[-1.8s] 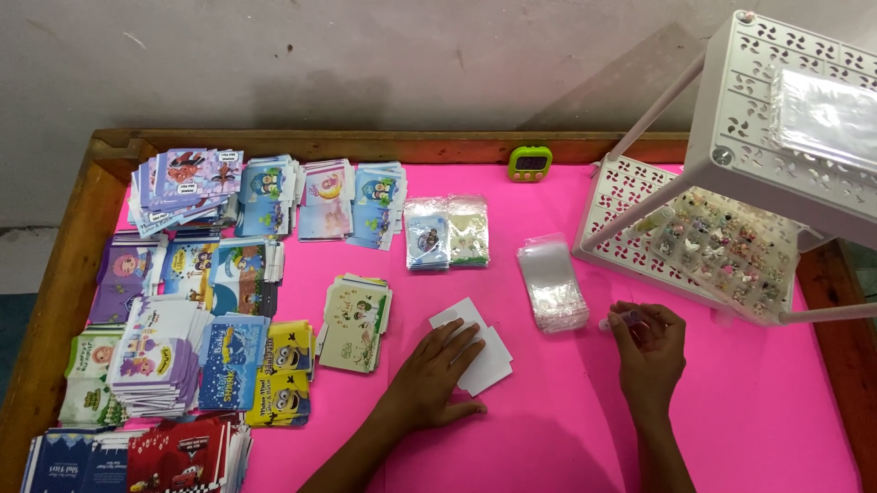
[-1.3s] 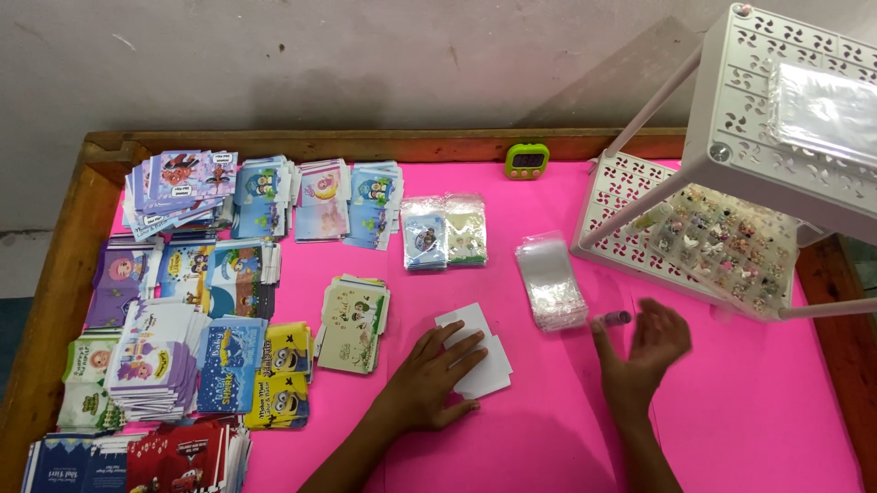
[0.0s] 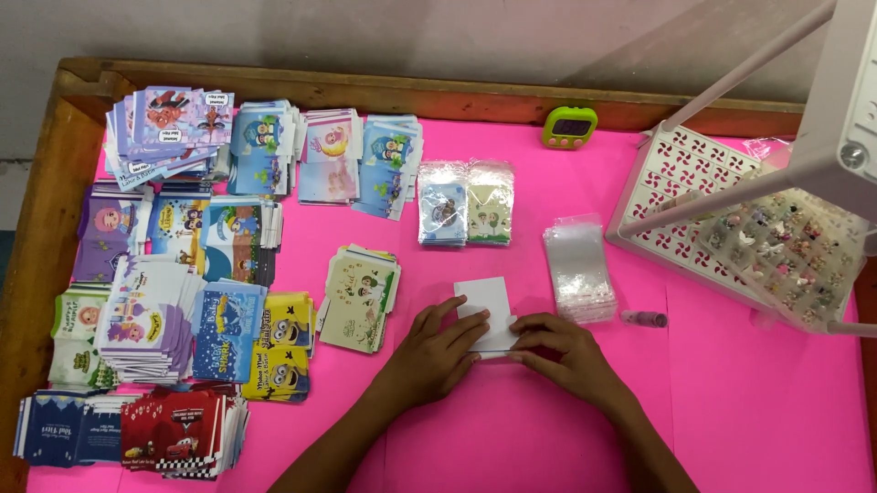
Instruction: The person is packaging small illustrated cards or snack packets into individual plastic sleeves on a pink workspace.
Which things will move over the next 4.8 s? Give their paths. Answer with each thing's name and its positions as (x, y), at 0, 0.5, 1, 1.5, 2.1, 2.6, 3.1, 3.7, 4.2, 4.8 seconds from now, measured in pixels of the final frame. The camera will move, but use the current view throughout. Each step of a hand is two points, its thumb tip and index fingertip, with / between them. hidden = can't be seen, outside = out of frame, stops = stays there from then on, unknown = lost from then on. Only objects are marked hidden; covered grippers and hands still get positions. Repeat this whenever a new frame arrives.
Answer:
left hand: (474, 353)/(486, 325) (477, 352)/(479, 349) (476, 355)/(484, 354) stops

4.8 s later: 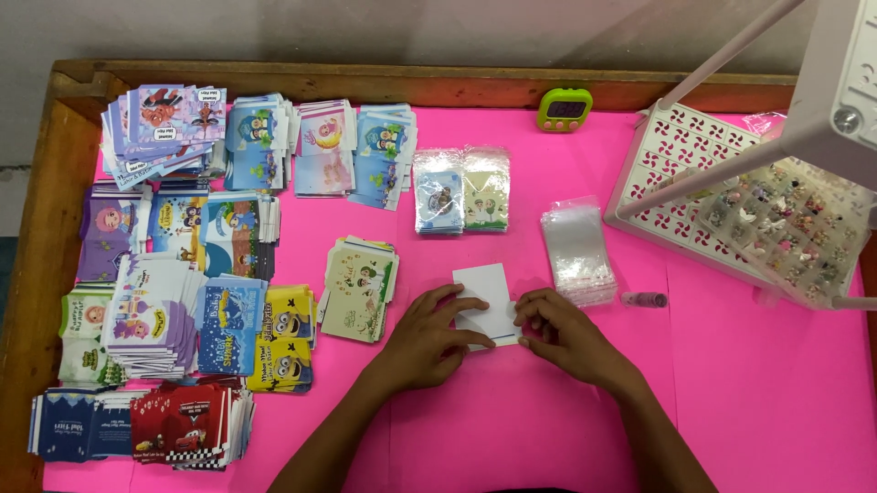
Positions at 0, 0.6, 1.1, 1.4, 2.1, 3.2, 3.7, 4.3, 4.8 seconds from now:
left hand: (463, 349)/(488, 345) (459, 349)/(486, 343) (460, 350)/(486, 321) stops
right hand: (523, 342)/(519, 326) (488, 359)/(497, 381) (474, 354)/(483, 380) (480, 355)/(490, 378) (501, 353)/(510, 376) (524, 347)/(537, 373) (492, 348)/(502, 374) (473, 351)/(485, 374) (493, 348)/(506, 371)

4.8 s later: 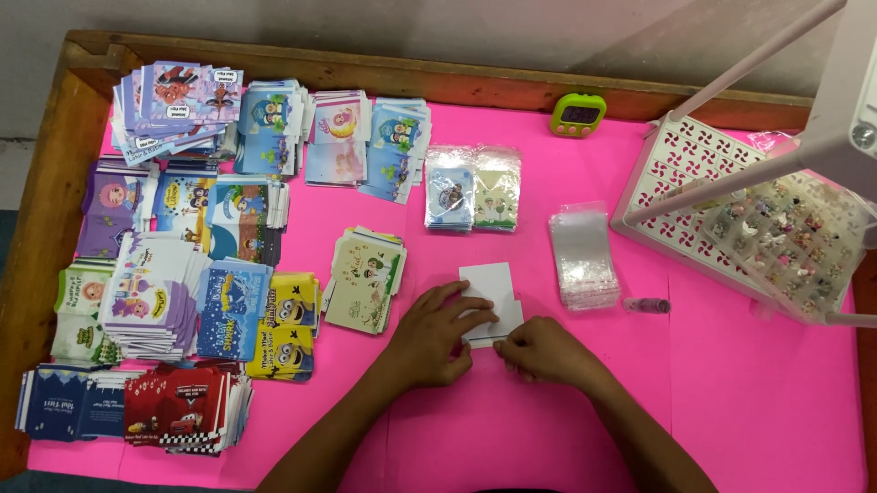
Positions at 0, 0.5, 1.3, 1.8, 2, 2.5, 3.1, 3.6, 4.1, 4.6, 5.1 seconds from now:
white-backed illustrated paper envelope: (489, 304) (492, 303) (492, 303) (492, 305) (491, 306) (491, 307) (492, 309) (491, 311) (483, 331) (484, 339) (486, 340)
left hand: (461, 349)/(494, 318) (464, 351)/(498, 340) (465, 347)/(498, 333) (465, 346)/(498, 330) (465, 347)/(496, 333) (465, 349)/(493, 334) (464, 349)/(491, 337) (489, 348)/(492, 329) (490, 346)/(487, 342) (495, 331)/(498, 310) (492, 327)/(496, 313)
right hand: (498, 348)/(509, 371) (525, 346)/(535, 370) (482, 351)/(495, 375) (501, 350)/(511, 373) (520, 348)/(530, 370) (491, 352)/(503, 375) (527, 347)/(539, 367) (506, 344)/(524, 322) (515, 327)/(518, 300) (514, 328)/(516, 313) (514, 330)/(515, 315)

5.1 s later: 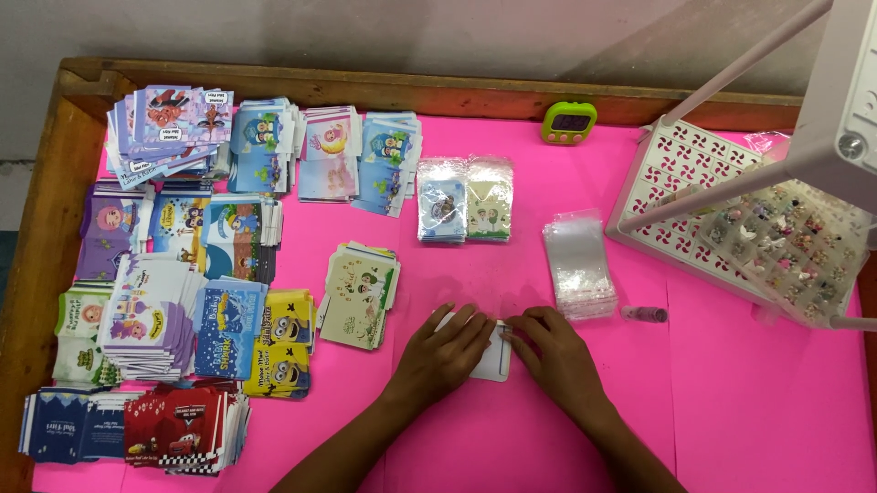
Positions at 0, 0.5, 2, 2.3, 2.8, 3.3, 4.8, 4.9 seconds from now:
left hand: (486, 335)/(490, 321) (486, 335)/(490, 321) (470, 342)/(486, 321) (468, 346)/(489, 319) (470, 349)/(489, 321) (473, 350)/(487, 323) (469, 345)/(476, 336) (470, 343)/(476, 336)
right hand: (510, 337)/(510, 322) (517, 341)/(511, 324) (527, 340)/(509, 321) (528, 335)/(513, 320) (538, 340)/(509, 323) (528, 343)/(513, 316) (476, 314)/(499, 339) (481, 317)/(498, 339)

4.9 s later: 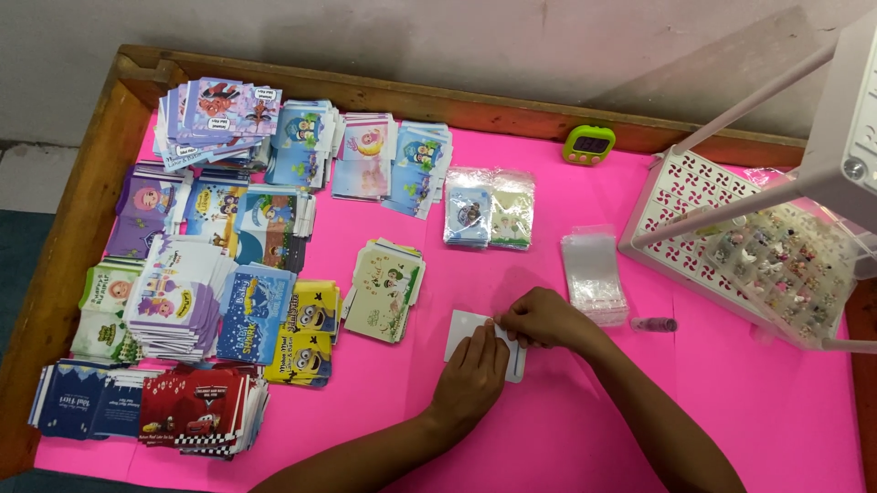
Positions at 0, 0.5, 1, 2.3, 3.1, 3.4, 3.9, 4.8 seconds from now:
white-backed illustrated paper envelope: (486, 346) (487, 346) (487, 346) (502, 379) (501, 383) (503, 380) (506, 384) (495, 379)
left hand: (490, 345)/(496, 338) (491, 345)/(499, 332) (489, 355)/(504, 324) (503, 347)/(497, 344) (492, 361)/(481, 356) (491, 364)/(481, 357) (508, 355)/(499, 352) (490, 332)/(487, 336)
right hand: (501, 321)/(518, 343) (509, 322)/(526, 344) (531, 327)/(547, 350) (513, 344)/(507, 338) (519, 342)/(514, 345) (524, 338)/(519, 345) (524, 340)/(518, 348) (522, 354)/(516, 359)

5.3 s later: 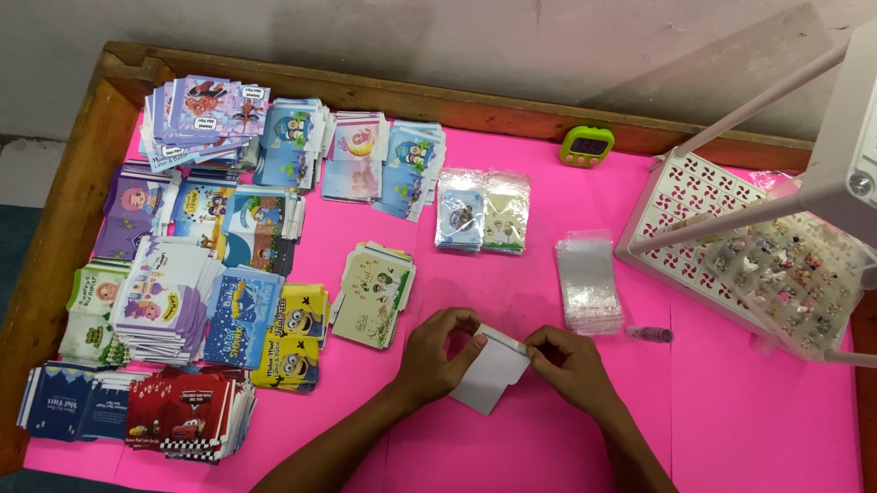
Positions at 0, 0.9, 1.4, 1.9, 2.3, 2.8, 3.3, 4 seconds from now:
white-backed illustrated paper envelope: (489, 370) (496, 326) (511, 340) (516, 335) (513, 339) (503, 341) stops
left hand: (483, 338)/(478, 323) (472, 334)/(480, 315) (481, 356)/(481, 292) (483, 348)/(473, 291) (486, 348)/(472, 291) (477, 332)/(466, 291) stops
right hand: (529, 351)/(521, 354) (511, 355)/(504, 344) (511, 355)/(514, 343) (517, 346)/(534, 306) (515, 347)/(527, 314) (507, 345)/(508, 331) (513, 343)/(511, 335) (518, 341)/(512, 335)

